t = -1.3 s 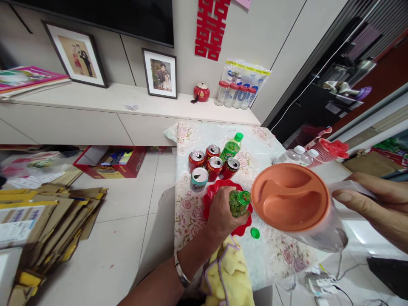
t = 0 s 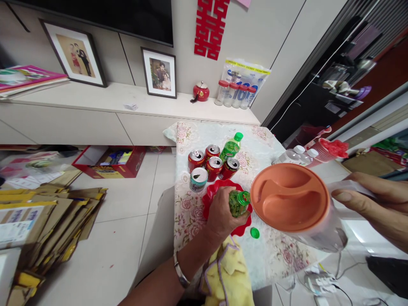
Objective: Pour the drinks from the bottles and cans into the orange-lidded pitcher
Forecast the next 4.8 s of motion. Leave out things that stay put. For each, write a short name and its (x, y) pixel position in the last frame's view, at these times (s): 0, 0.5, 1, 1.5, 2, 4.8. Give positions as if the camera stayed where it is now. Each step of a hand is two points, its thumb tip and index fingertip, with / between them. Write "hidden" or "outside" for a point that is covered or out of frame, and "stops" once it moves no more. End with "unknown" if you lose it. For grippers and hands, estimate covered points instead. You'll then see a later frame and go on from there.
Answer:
right hand: (333, 195)/(343, 205) (331, 194)/(338, 203) (330, 194)/(338, 203) (329, 194)/(332, 199) (330, 194)/(342, 205) unknown

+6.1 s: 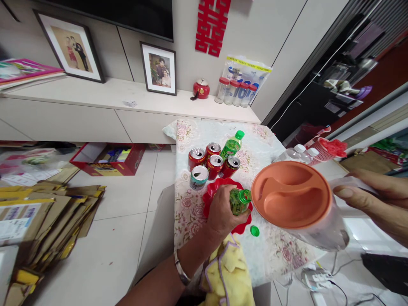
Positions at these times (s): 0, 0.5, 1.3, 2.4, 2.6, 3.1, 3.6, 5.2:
right hand: (328, 189)/(340, 196) (330, 191)/(338, 197) (331, 191)/(336, 197) (333, 192)/(334, 196) (331, 192)/(332, 195) (331, 191)/(328, 191) (330, 192)/(328, 191) (332, 191)/(332, 195)

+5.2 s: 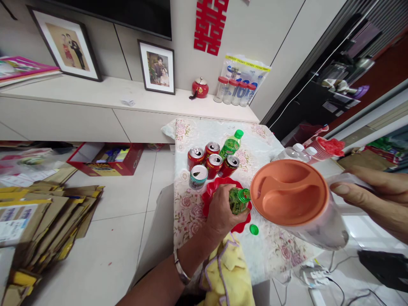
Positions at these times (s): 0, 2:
right hand: (330, 190)/(330, 193) (331, 190)/(340, 199)

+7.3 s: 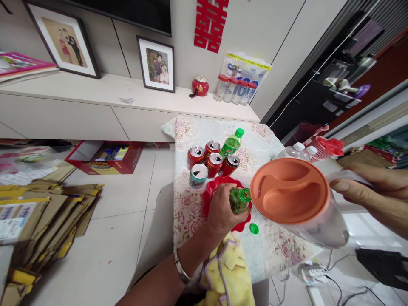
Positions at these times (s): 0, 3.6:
right hand: (330, 187)/(329, 184) (330, 184)/(334, 193)

